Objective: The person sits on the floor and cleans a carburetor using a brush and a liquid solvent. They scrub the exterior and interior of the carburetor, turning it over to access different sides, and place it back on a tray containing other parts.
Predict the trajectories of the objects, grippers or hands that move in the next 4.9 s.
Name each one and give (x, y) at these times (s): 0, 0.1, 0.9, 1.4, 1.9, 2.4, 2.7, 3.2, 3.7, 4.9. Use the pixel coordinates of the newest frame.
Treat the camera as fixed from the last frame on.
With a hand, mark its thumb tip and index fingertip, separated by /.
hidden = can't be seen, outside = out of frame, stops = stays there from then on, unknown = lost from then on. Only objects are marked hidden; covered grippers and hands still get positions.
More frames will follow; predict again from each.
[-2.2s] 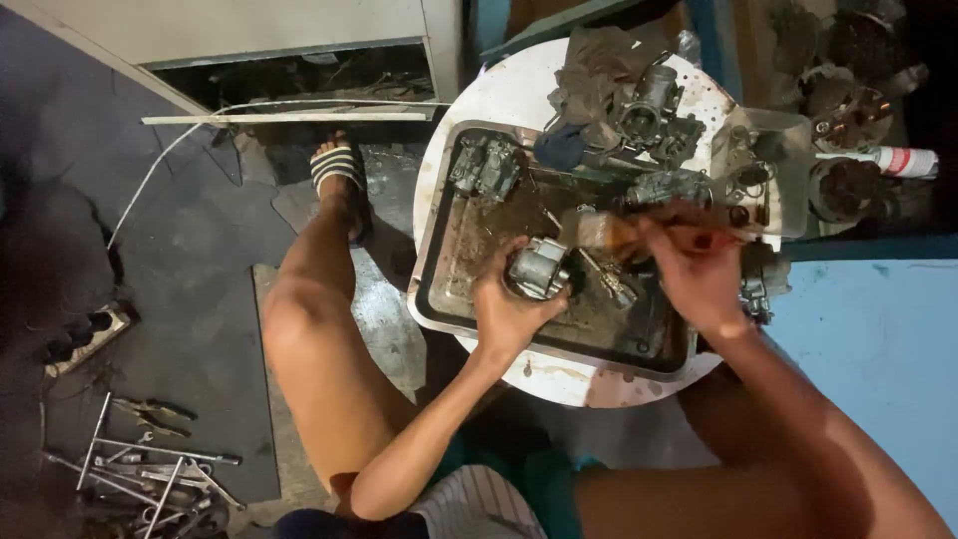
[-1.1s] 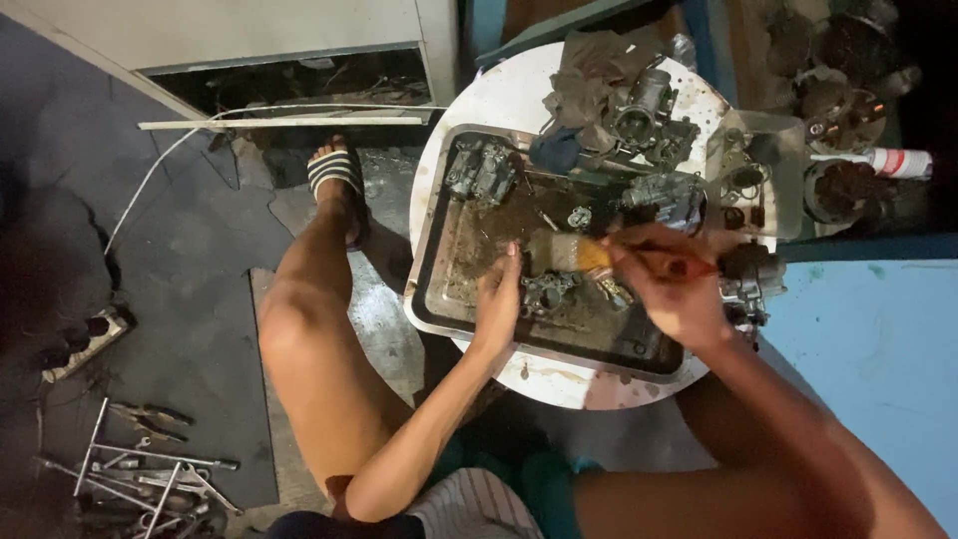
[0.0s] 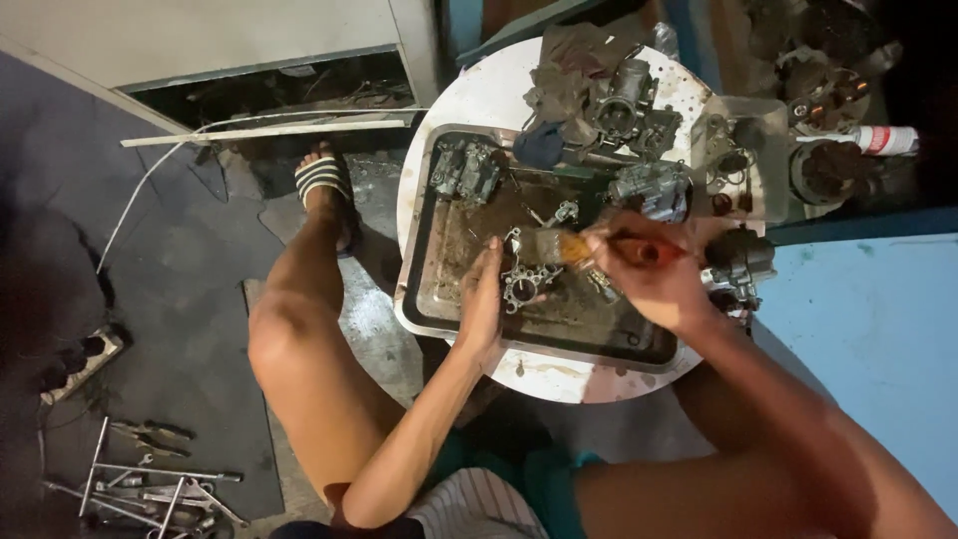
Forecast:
silver carburetor body: (528, 275) (529, 274) (522, 276) (524, 268) (507, 261) (502, 258) (500, 261) (499, 260) (498, 265) (510, 267)
orange-handled paintbrush: (599, 249) (607, 237) (588, 259) (602, 248) (577, 265) (571, 288) (565, 289) (572, 277) (559, 295) (600, 270)
left hand: (487, 246)/(500, 252) (496, 241)/(496, 254) (485, 243)/(495, 251) (491, 244)/(483, 258) (494, 238)/(481, 256) (486, 241)/(460, 275) (492, 235)/(474, 264) (488, 234)/(479, 262) (486, 229)/(486, 254) (483, 242)/(515, 243)
right hand: (593, 245)/(602, 233) (595, 232)/(608, 229) (598, 244)/(602, 229) (579, 247)/(597, 244) (565, 274)/(571, 264) (554, 283)/(567, 281) (563, 291)/(576, 286) (563, 271)/(576, 284) (551, 290)/(562, 290) (605, 270)/(614, 262)

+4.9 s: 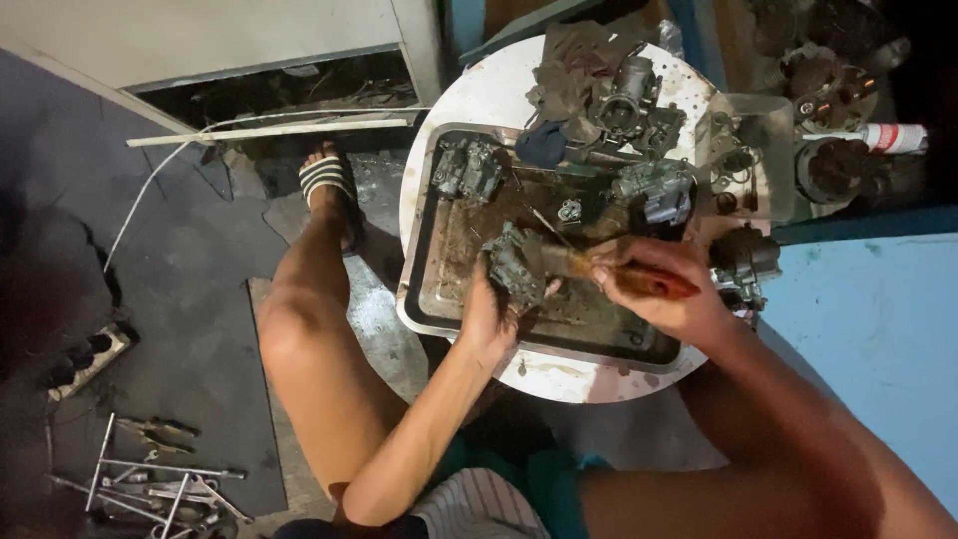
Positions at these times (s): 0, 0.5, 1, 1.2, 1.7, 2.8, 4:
orange-handled paintbrush: (603, 269) (608, 267) (612, 257) (605, 267) (618, 252) (624, 256) (607, 267)
left hand: (485, 242)/(518, 243) (486, 241)/(519, 245) (492, 246)/(528, 245) (492, 247)/(535, 249) (493, 253)/(536, 255) (486, 249)/(530, 251) (482, 255)/(512, 256)
right hand: (608, 270)/(618, 262) (602, 282)/(616, 269) (612, 266)/(620, 261) (637, 236)/(641, 243) (613, 252)/(621, 249) (626, 260)/(633, 261) (601, 277)/(618, 267)

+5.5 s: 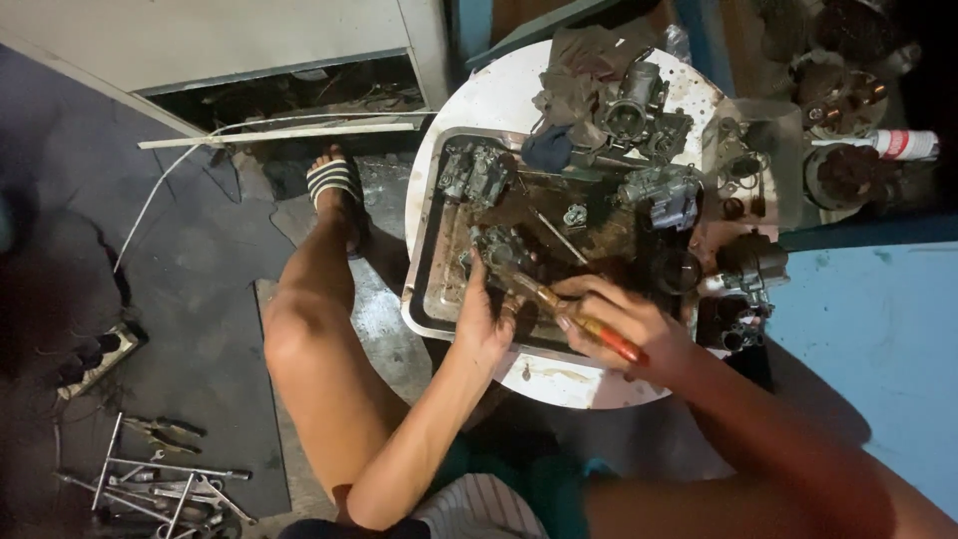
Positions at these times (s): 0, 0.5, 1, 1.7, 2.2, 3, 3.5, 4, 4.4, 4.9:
silver carburetor body: (504, 258) (500, 269) (499, 271) (506, 268) (506, 267) (510, 266) (521, 262) (537, 270) (546, 269) (547, 270)
orange-handled paintbrush: (569, 311) (572, 305) (558, 309) (556, 310) (561, 315) (592, 281) (630, 254) (734, 268) (717, 273) (700, 271)
left hand: (478, 251)/(509, 255) (489, 246)/(518, 251) (483, 244)/(513, 254) (477, 247)/(510, 260) (484, 238)/(512, 251) (478, 249)/(509, 260) (485, 241)/(519, 244) (519, 261)/(537, 257) (529, 259)/(553, 252) (521, 258)/(551, 251)
right hand: (566, 330)/(570, 320) (567, 323)/(565, 311) (546, 322)/(548, 316) (551, 331)/(557, 326) (545, 340)/(547, 330) (580, 288)/(598, 272) (600, 269)/(619, 255) (722, 280)/(718, 272) (713, 282)/(705, 278) (694, 286)/(683, 272)

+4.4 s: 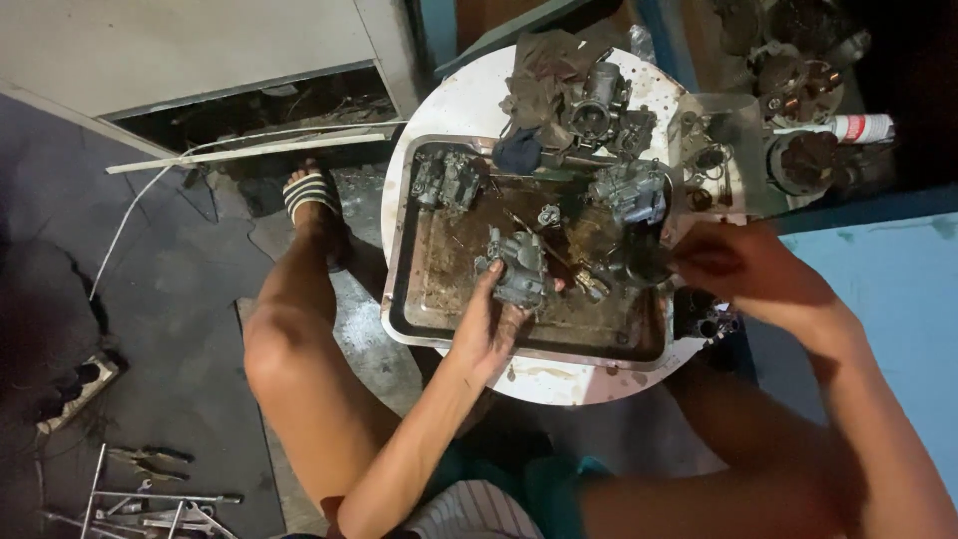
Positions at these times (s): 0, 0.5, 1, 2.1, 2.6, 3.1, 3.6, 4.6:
orange-handled paintbrush: (683, 264) (670, 263) (657, 265) (606, 260) (617, 247) (597, 262) (581, 278) (573, 292)
left hand: (500, 261)/(524, 252) (491, 261)/(523, 252) (495, 265)/(519, 272) (499, 255)/(513, 259) (491, 260)/(512, 265) (544, 310)/(507, 277) (540, 301)/(497, 257) (552, 312)/(506, 259)
right hand: (679, 272)/(672, 269) (665, 277)/(654, 265) (659, 277)/(648, 265) (593, 260)/(596, 251) (604, 244)/(610, 244) (574, 261)/(585, 251) (573, 300)/(573, 283) (573, 310)/(566, 292)

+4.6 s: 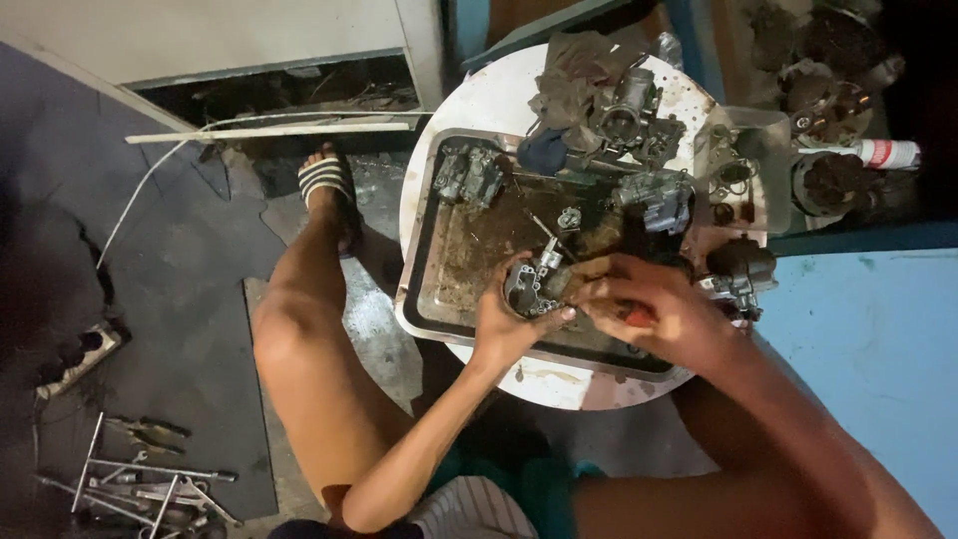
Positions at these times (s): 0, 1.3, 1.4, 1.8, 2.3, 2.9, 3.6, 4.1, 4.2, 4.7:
silver carburetor body: (534, 284) (532, 278) (534, 276) (528, 269) (515, 259) (514, 260) (514, 256) (536, 278) (539, 275) (546, 283)
orange-handled paintbrush: (597, 298) (615, 269) (614, 274) (625, 259) (612, 275) (635, 271) (612, 288) (627, 257) (643, 244) (628, 252)
left hand: (571, 316)/(527, 259) (517, 255)/(525, 265) (504, 255)/(528, 260) (495, 249)/(528, 257) (484, 247)/(520, 250) (479, 247)/(517, 252) (497, 245)/(517, 256) (526, 263)/(524, 269) (528, 264)/(529, 269) (537, 267)/(538, 276)
right hand: (596, 316)/(590, 297) (610, 277)/(615, 263) (605, 281)/(609, 268) (613, 261)/(620, 253) (607, 276)/(614, 268) (596, 274)/(605, 266) (589, 285)/(602, 275) (618, 256)/(630, 258) (627, 244)/(644, 244) (622, 245)/(633, 248)

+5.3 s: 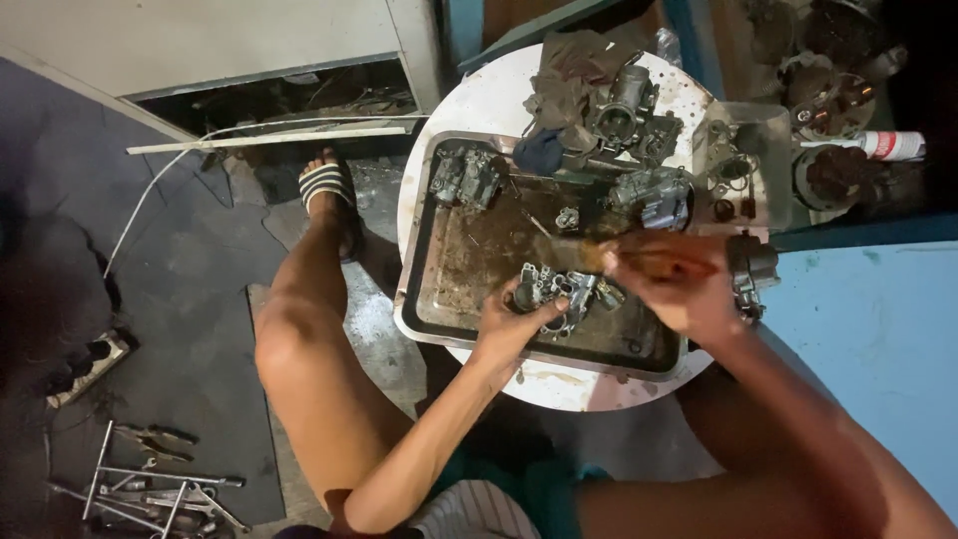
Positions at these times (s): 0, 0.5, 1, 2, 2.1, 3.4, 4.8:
silver carburetor body: (554, 296) (553, 294) (537, 287) (531, 276) (532, 273) (508, 269) (503, 275)
orange-handled paintbrush: (632, 260) (634, 252) (625, 261) (602, 288) (629, 272) (580, 327) (575, 318)
left hand: (557, 304)/(533, 285) (554, 302)/(531, 285) (537, 267)/(529, 263) (514, 257)/(519, 272) (511, 251)/(509, 266) (466, 260)/(514, 267) (463, 263)/(515, 262)
right hand: (612, 247)/(631, 241) (617, 244)/(631, 237) (606, 259)/(617, 254) (605, 277)/(607, 272) (604, 276)/(603, 269) (582, 339)/(568, 319) (573, 340)/(558, 326)

